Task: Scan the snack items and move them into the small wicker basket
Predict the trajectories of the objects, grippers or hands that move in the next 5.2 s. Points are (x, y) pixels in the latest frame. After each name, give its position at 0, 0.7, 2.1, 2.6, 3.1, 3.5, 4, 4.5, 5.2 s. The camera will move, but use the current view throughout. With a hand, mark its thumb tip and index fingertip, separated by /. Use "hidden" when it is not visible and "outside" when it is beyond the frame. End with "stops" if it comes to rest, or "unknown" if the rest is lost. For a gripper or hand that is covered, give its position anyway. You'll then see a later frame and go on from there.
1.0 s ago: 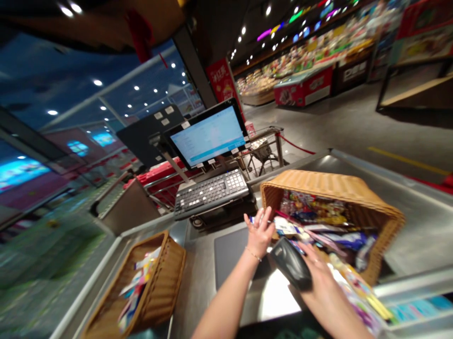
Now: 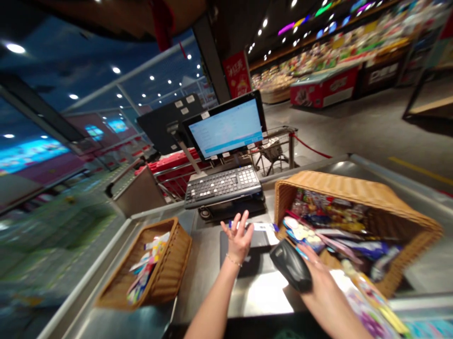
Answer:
black handheld barcode scanner: (291, 265) (281, 269) (256, 293) (254, 295) (251, 298) (251, 299) stops
long white snack stick pack with blue ends: (256, 227) (237, 233) (199, 247) (188, 248) (185, 251) (178, 253) (168, 256) (152, 263) (139, 265)
left hand: (248, 228)/(254, 227) (235, 233)/(240, 231) (206, 244)/(210, 241) (196, 247)/(200, 244) (192, 250)/(196, 246) (186, 253)/(191, 247) (176, 257)/(182, 251) (163, 261)/(168, 256) (152, 264)/(157, 260)

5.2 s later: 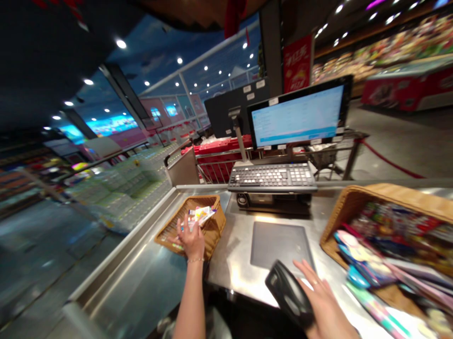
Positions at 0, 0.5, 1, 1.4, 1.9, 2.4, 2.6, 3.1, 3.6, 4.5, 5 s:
black handheld barcode scanner: (289, 294) (289, 293) (291, 292) (291, 292) (292, 292) (297, 292) (299, 291) (302, 290) (308, 288) (324, 285) (332, 284)
left hand: (198, 225)/(201, 224) (198, 223)/(199, 225) (192, 223)/(193, 221) (194, 224)/(194, 219) (192, 221)/(193, 216) (194, 220)/(192, 213) (212, 217)/(210, 206) (238, 218)/(233, 204) (246, 221)/(243, 207) (273, 228)/(272, 212) (287, 233)/(287, 216)

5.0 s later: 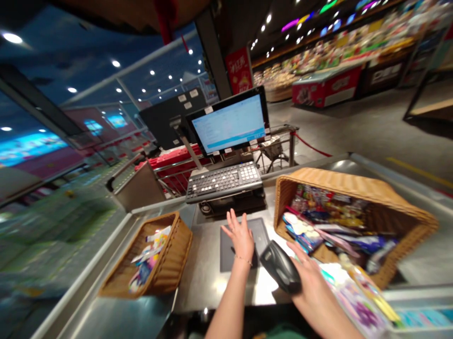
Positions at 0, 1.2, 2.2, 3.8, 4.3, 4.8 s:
black handheld barcode scanner: (280, 266) (292, 261) (295, 259) (292, 261) (296, 257) (290, 260)
left hand: (247, 231)/(245, 214) (287, 230)/(288, 218) (291, 230)/(291, 228) unknown
right hand: (294, 282)/(278, 256) (299, 270)/(287, 250) (299, 272)/(291, 249) (300, 274)/(288, 252) (301, 270)/(291, 247) (293, 273)/(286, 252)

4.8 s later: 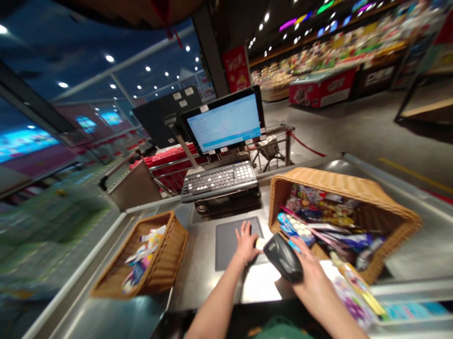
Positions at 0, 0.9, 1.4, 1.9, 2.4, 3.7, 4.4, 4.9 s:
black handheld barcode scanner: (283, 258) (262, 267) (258, 267) (253, 269) (254, 274) (256, 273) (249, 266) (250, 263)
small pink and white candy pack: (260, 244) (236, 225) (230, 225) (224, 226) (222, 225) (218, 226) (213, 226) (214, 224)
left hand: (262, 249)/(259, 241) (231, 231)/(230, 222) (224, 231)/(223, 222) (220, 233)/(219, 224) (217, 233)/(216, 224) (213, 233)/(211, 224) (208, 233)/(207, 224) (208, 231)/(207, 223)
right hand: (286, 271)/(279, 250) (271, 285)/(261, 277) (271, 284)/(256, 258) (271, 287)/(253, 264) (275, 292)/(253, 268) (278, 291)/(257, 263) (270, 280)/(249, 257) (268, 278)/(249, 256)

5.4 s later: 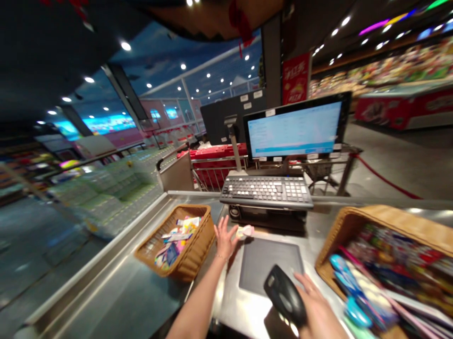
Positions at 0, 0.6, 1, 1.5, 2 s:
black handheld barcode scanner: (286, 298) (283, 293) (279, 293) (279, 286) (278, 286)

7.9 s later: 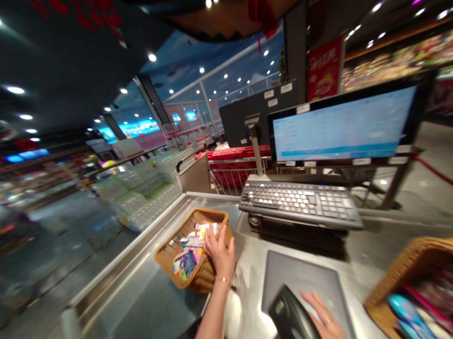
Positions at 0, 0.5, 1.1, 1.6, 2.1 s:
black handheld barcode scanner: hidden (296, 329) (301, 328) (314, 323) (326, 324)
left hand: (228, 237)/(225, 227) (238, 239)/(235, 229) (264, 246)/(263, 233) (295, 256)/(296, 241) (316, 267)/(319, 251)

